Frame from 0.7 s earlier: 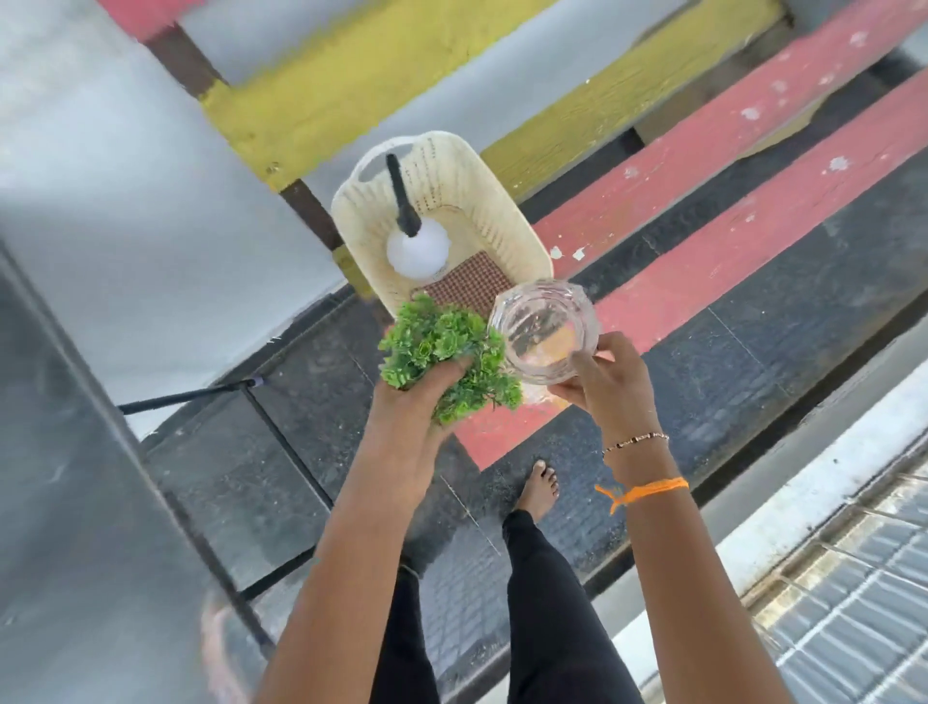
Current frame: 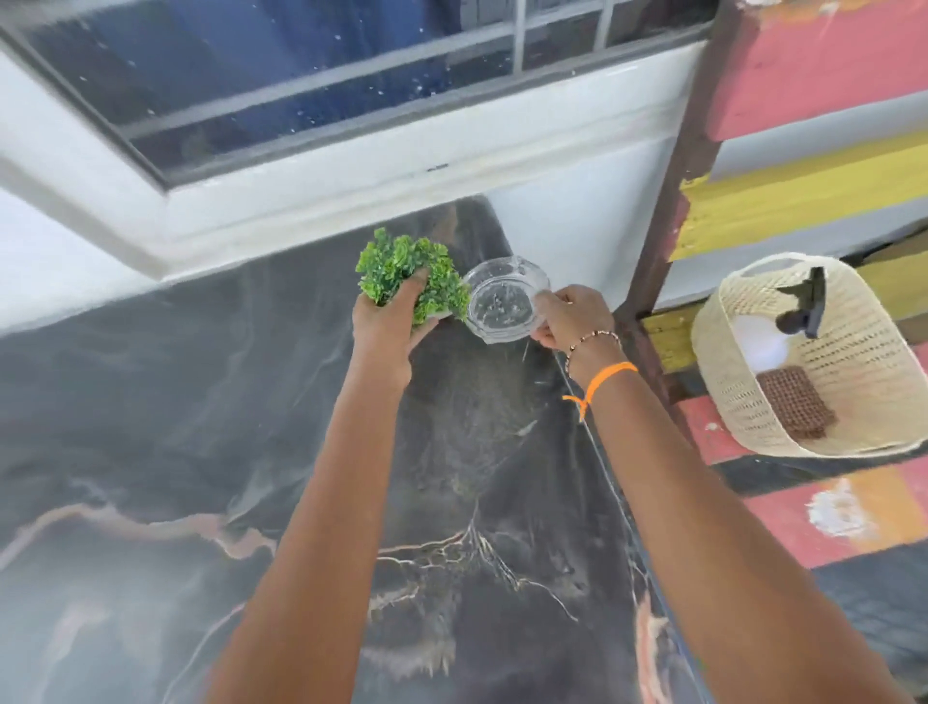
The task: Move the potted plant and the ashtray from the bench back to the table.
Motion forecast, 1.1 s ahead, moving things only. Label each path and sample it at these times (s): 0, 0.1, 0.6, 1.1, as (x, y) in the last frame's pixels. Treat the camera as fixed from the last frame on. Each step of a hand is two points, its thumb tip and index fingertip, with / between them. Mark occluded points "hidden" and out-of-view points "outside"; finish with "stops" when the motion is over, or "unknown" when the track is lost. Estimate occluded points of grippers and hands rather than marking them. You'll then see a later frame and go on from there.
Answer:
small green potted plant: (410, 276) (402, 250) (391, 202) (397, 196)
clear glass ashtray: (505, 299) (487, 269) (462, 218) (463, 218)
left hand: (425, 273)/(409, 271) (413, 245)/(395, 247) (399, 192)/(373, 209) (399, 202)/(377, 220)
right hand: (533, 299)/(541, 312) (514, 270)/(520, 282) (481, 223)/(489, 238) (480, 226)/(497, 222)

